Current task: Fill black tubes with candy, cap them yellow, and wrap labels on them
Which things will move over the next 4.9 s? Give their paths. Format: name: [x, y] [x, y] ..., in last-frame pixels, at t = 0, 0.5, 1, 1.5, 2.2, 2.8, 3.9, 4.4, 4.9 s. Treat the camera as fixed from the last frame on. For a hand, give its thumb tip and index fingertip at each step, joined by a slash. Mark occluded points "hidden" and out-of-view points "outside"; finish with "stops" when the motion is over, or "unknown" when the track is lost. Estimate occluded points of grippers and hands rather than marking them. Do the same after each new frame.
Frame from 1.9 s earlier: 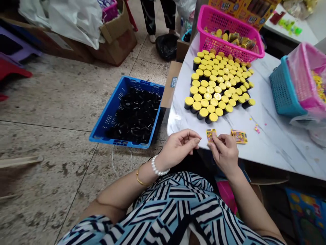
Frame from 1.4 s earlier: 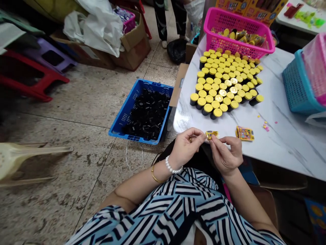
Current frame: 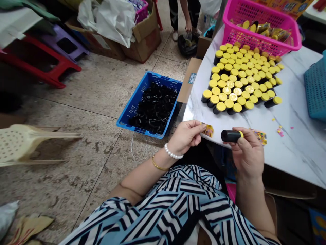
yellow printed label sleeve: [208, 130] [212, 131] [214, 133] [210, 134] [210, 135] [213, 135] [217, 131] [241, 116] hidden
black tube with yellow cap: [232, 136] [222, 135] [227, 140] [213, 135] [216, 139] [219, 137] [220, 133] [237, 119] hidden
left hand: [209, 124]/[204, 130] [212, 127]/[208, 130] [209, 134]/[206, 125] [218, 142]/[218, 131] [222, 133]/[215, 137] [219, 122]/[215, 135] [226, 122]/[220, 134] [223, 124]/[225, 127] [215, 130]/[215, 128]
right hand: [235, 136]/[234, 129] [224, 137]/[228, 132] [220, 145]/[230, 136] [219, 145]/[222, 134] [218, 141]/[221, 135] [221, 138]/[224, 133] [224, 137]/[225, 133] [240, 126]/[239, 122] [309, 63]/[298, 66]

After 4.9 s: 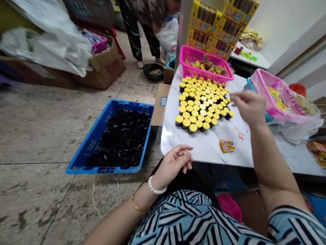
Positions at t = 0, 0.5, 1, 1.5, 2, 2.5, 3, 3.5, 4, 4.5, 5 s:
yellow printed label sleeve: hidden [229, 146] [197, 156] [190, 158] [195, 157] [195, 163] [192, 163] [191, 159] [174, 159] [174, 154] [177, 148]
black tube with yellow cap: [193, 129] [193, 129] [193, 129] [193, 129] [193, 129] [193, 129] [193, 129] [193, 129] [193, 129] [194, 133] [195, 142]
left hand: [194, 152]/[194, 149] [216, 160]/[212, 160] [196, 154]/[194, 154] [192, 153]/[188, 154] [193, 155]/[189, 158] [184, 162]/[189, 165] [182, 161]/[188, 161] [187, 163]/[187, 160] [174, 155]/[171, 156] [172, 153]/[170, 155] [176, 147]/[175, 151]
right hand: [241, 93]/[237, 93] [232, 144]/[232, 144] [202, 162]/[206, 144] [202, 161]/[201, 153] [199, 158]/[198, 158] [202, 153]/[198, 162] [199, 156]/[196, 164] [194, 159]/[193, 162] [186, 146]/[190, 136] [191, 139]/[192, 137] [195, 145]/[193, 134]

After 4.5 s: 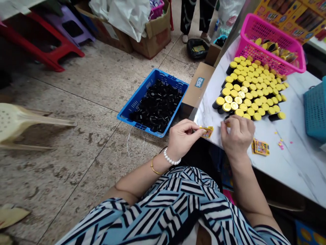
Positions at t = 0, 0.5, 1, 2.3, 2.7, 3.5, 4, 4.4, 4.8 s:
yellow printed label sleeve: [207, 131] [211, 128] [220, 133] [223, 134] [220, 136] [225, 139] [224, 141] [224, 138] [221, 139]
black tube with yellow cap: [229, 120] [228, 129] [234, 133] [230, 140] [231, 138] [233, 143] [226, 142] [224, 138] [221, 139]
left hand: [205, 129]/[202, 131] [211, 125]/[206, 129] [218, 131]/[214, 132] [224, 130]/[220, 132] [223, 132]/[216, 136] [223, 135]/[219, 136] [233, 145]/[227, 136] [231, 142]/[225, 135] [230, 145]/[225, 138]
right hand: [226, 124]/[227, 123] [229, 131]/[230, 120] [230, 138]/[227, 131] [232, 140]/[232, 133] [233, 139]/[237, 132] [231, 147]/[238, 139] [227, 151]/[235, 138] [231, 150]/[236, 143] [226, 148]/[230, 136]

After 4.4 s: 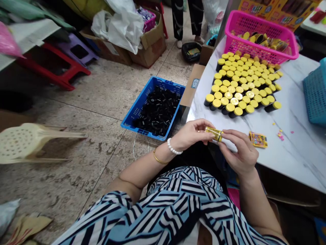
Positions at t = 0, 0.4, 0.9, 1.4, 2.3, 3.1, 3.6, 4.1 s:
yellow printed label sleeve: [213, 133] [211, 134] [213, 138] [224, 127] [270, 32] hidden hidden hidden
black tube with yellow cap: [214, 134] [213, 135] [214, 138] [222, 127] [269, 31] hidden hidden hidden
yellow printed label sleeve: hidden hidden hidden hidden hidden [254, 137] [218, 135] [213, 140]
black tube with yellow cap: [208, 99] [208, 99] [208, 99] [208, 99] [208, 99] [206, 97] [215, 118] [215, 118]
left hand: [218, 137]/[215, 131] [218, 140]/[215, 134] [218, 127]/[212, 137] [217, 122]/[218, 124] [209, 112]/[208, 115] [209, 104]/[207, 95] [208, 125]/[206, 118] [210, 140]/[205, 146]
right hand: [223, 144]/[223, 137] [217, 143]/[220, 131] [215, 142]/[218, 126] [223, 132]/[225, 123] [274, 27]/[272, 33] [262, 139]/[263, 138] [216, 145]/[223, 129] [215, 147]/[214, 143]

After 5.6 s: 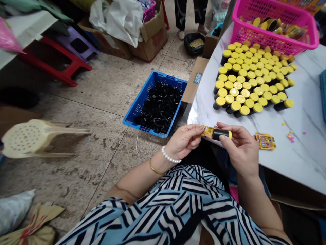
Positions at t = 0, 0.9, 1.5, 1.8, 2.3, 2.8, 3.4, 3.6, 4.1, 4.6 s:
yellow printed label sleeve: [208, 132] [210, 132] [256, 99] outside [286, 77] [288, 79] [293, 81] [283, 82] [287, 83] [280, 84]
black tube with yellow cap: [222, 135] [220, 136] [259, 103] [325, 58] [284, 82] [284, 85] [289, 88] [281, 90] [283, 89] [277, 90]
left hand: [206, 128]/[203, 132] [205, 127]/[206, 129] [286, 111]/[270, 91] outside [315, 78]/[296, 73] [306, 67]/[283, 83] [309, 68]/[280, 91] [309, 67]/[279, 91] [307, 66]/[281, 91] [301, 69]/[275, 93]
right hand: [221, 137]/[223, 130] [215, 141]/[224, 131] unknown

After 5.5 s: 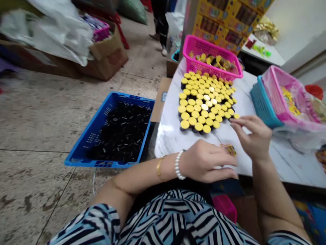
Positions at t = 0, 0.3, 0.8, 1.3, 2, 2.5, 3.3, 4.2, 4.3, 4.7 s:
yellow printed label sleeve: hidden [226, 151] [230, 155] [196, 169] [182, 171] [180, 164] [157, 163] [170, 147] [169, 148] [173, 151]
black tube with yellow cap: [184, 125] [184, 125] [184, 125] [184, 125] [184, 125] [184, 125] [184, 127] [185, 146] [188, 145] [190, 147]
left hand: [232, 175]/[232, 173] [200, 165]/[199, 167] [198, 161]/[195, 161] [191, 173]/[188, 172] [179, 170]/[180, 168] [175, 171]/[175, 169] [154, 162]/[157, 160] [169, 148]/[172, 144] [168, 149]/[170, 145] [174, 152]/[174, 149]
right hand: [234, 124]/[233, 119] [230, 153]/[230, 152] [230, 160]/[230, 159] [196, 173]/[195, 174] [191, 172]/[194, 157] [182, 166]/[181, 169] [188, 130]/[180, 125] [184, 155]/[180, 144] [187, 152]/[187, 141] [190, 150]/[190, 144]

